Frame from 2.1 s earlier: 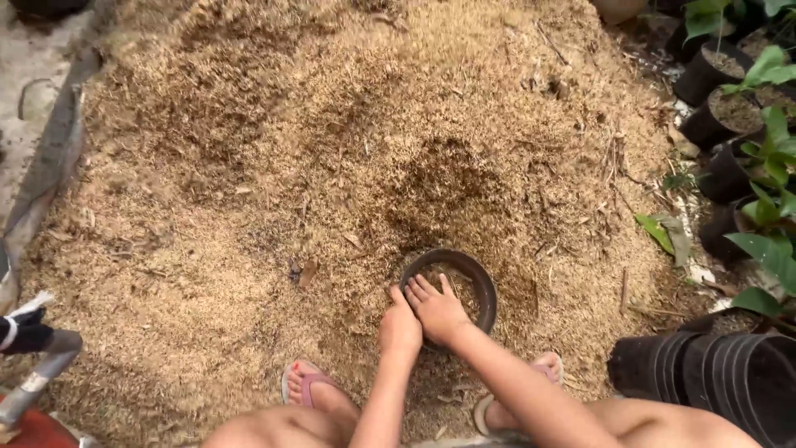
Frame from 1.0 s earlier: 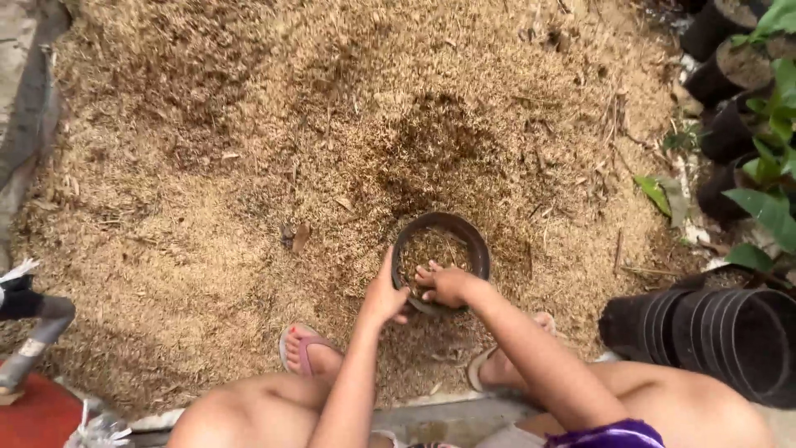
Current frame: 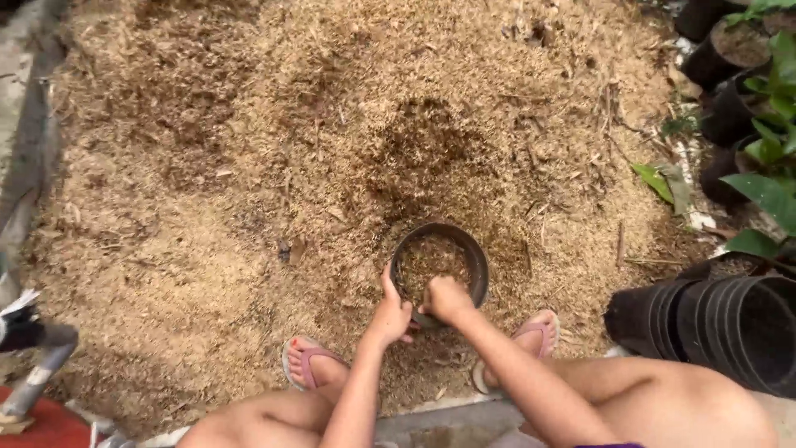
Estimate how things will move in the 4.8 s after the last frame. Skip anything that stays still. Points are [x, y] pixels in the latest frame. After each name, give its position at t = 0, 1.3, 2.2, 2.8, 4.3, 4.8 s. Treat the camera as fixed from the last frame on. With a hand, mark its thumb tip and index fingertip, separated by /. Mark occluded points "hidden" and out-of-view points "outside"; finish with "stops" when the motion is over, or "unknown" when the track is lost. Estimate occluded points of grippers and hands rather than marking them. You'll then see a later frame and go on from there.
round black plastic plant pot: [439, 274] [441, 278] [400, 273] [380, 256] [422, 272] [431, 277]
left hand: [407, 300]/[385, 260] [414, 312]/[389, 272] [352, 297]/[344, 265] [335, 282]/[321, 247] [380, 299]/[361, 253] [388, 297]/[373, 258]
right hand: [430, 313]/[432, 311] [414, 294]/[421, 301] [459, 228]/[444, 222] [430, 290]/[440, 232] [412, 268]/[414, 230] [419, 296]/[418, 298]

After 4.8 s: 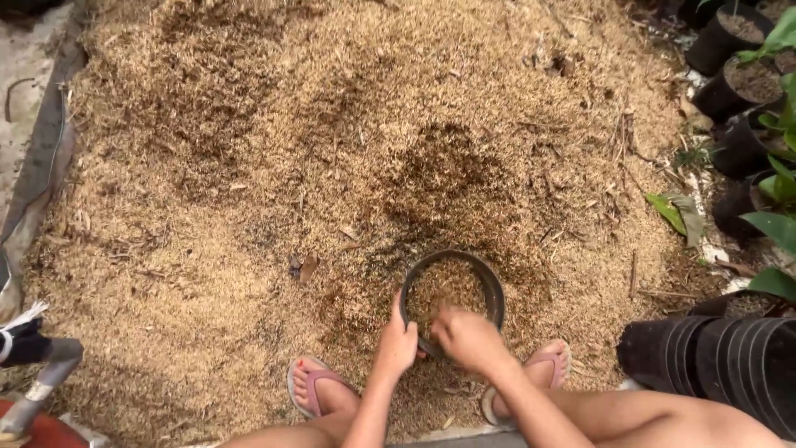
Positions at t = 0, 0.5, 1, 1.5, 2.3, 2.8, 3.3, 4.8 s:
left hand: [410, 320]/[397, 281] [409, 314]/[403, 283] [410, 315]/[401, 284] [408, 321]/[397, 286] [410, 321]/[402, 292] [408, 312]/[399, 284] [432, 348]/[402, 318] [408, 318]/[402, 291]
right hand: [442, 321]/[440, 323] [437, 293]/[446, 290] [433, 287]/[435, 270] [444, 275]/[439, 273] [448, 273]/[449, 261] [413, 286]/[433, 277] [450, 275]/[447, 269] [420, 291]/[424, 279]

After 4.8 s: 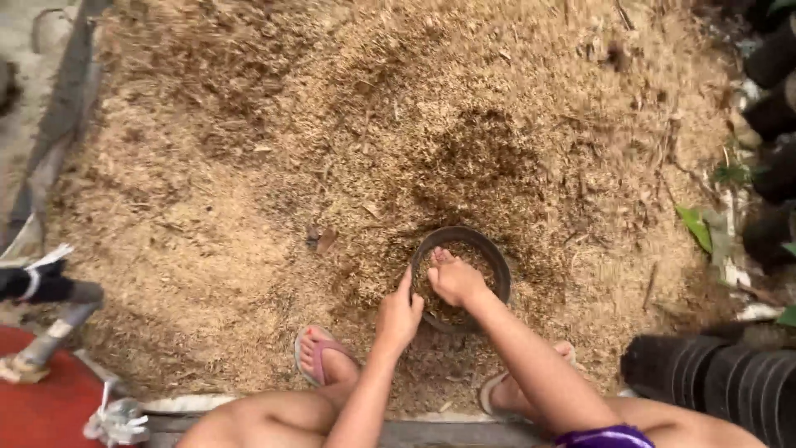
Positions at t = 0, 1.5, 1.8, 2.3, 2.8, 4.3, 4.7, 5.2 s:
round black plastic plant pot: [460, 277] [467, 289] [467, 288] [470, 292] [469, 301] [466, 290] [474, 292] [467, 295]
left hand: [419, 295]/[416, 267] [427, 310]/[418, 260] [429, 303]/[420, 259] [434, 331]/[419, 280] [424, 310]/[416, 269] [421, 308]/[416, 293] [426, 292]/[426, 274] [438, 321]/[422, 280]
right hand: [432, 270]/[436, 259] [438, 288]/[435, 264] [432, 289]/[435, 269] [440, 282]/[449, 256] [458, 279]/[460, 257] [446, 305]/[425, 283] [455, 319]/[433, 303] [456, 304]/[435, 295]

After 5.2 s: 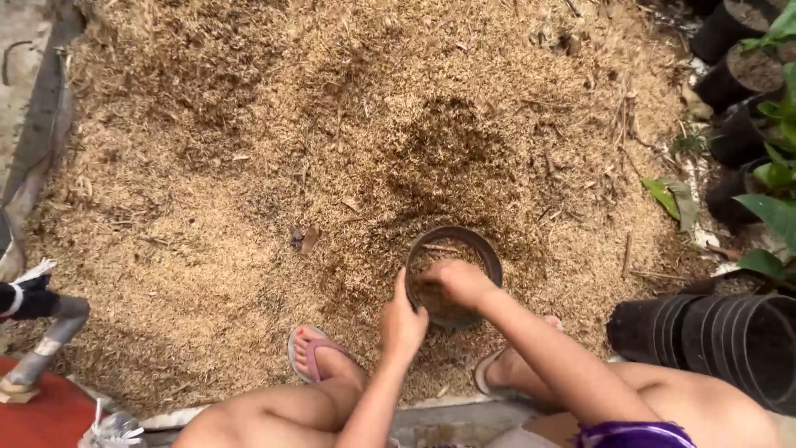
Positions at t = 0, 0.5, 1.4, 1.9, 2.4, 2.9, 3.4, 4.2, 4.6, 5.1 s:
left hand: [427, 305]/[409, 266] [411, 287]/[404, 272] [426, 301]/[415, 265] [421, 297]/[414, 263] [463, 330]/[414, 288] [446, 313]/[416, 277] [406, 282]/[395, 266] [421, 303]/[401, 267] [421, 297]/[412, 256] [418, 286]/[407, 262]
right hand: [445, 287]/[424, 280] [435, 283]/[439, 275] [437, 295]/[439, 289] [439, 304]/[443, 299] [458, 287]/[456, 289] [459, 295]/[455, 300] [445, 307]/[447, 302] [448, 305]/[452, 294] [452, 299]/[447, 296] [458, 298]/[454, 297]

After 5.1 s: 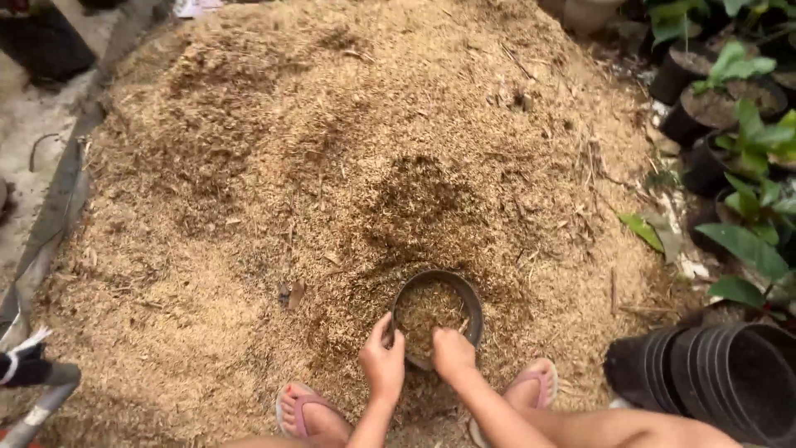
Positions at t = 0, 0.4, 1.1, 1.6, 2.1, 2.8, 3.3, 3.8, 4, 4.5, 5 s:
round black plastic plant pot: [437, 319] [437, 320] [438, 323] [421, 319] [423, 323] [405, 326] [404, 326] [403, 326] [400, 316] [403, 320] [405, 322]
left hand: [397, 335]/[386, 312] [398, 335]/[393, 313] [401, 343]/[389, 302] [381, 334]/[377, 306] [386, 336]/[379, 307] [363, 349]/[348, 314] [369, 357]/[348, 325] [369, 362]/[348, 329] [370, 353]/[348, 327] stops
right hand: [443, 347]/[440, 346] [435, 348]/[433, 336] [442, 347]/[436, 342] [440, 323]/[424, 312] [433, 315]/[426, 310] [434, 248]/[428, 230] [370, 268]/[360, 222] [392, 250]/[386, 211] [398, 302]/[374, 265] [398, 309]/[390, 286] [386, 318]/[386, 290]

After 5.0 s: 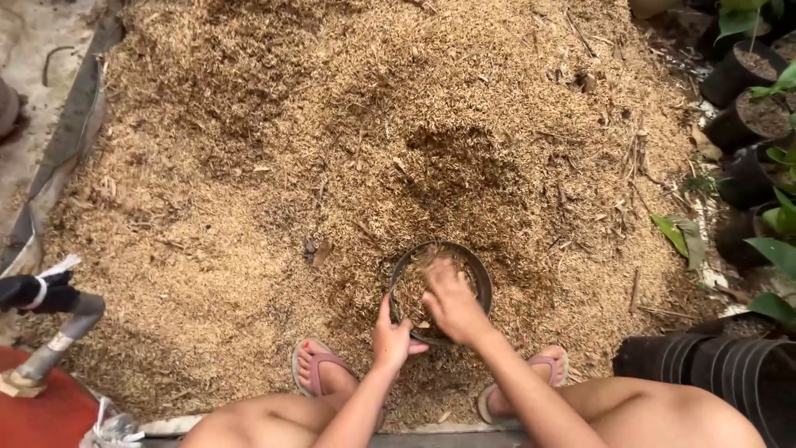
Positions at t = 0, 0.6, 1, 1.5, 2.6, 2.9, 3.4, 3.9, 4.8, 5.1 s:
left hand: [407, 321]/[383, 289] [406, 324]/[387, 291] [409, 322]/[395, 293] [409, 323]/[395, 289] [412, 306]/[401, 279] [414, 311]/[400, 286] [417, 316]/[401, 283] [428, 337]/[394, 294] [421, 342]/[395, 297] [420, 342]/[395, 298]
right hand: [425, 288]/[426, 261] [436, 326]/[411, 307] [439, 334]/[428, 308] [439, 304]/[445, 280] [433, 283]/[438, 267] [437, 285]/[430, 274] [421, 288]/[418, 276] [419, 336]/[409, 306] [424, 322]/[421, 324] [457, 310]/[455, 301]

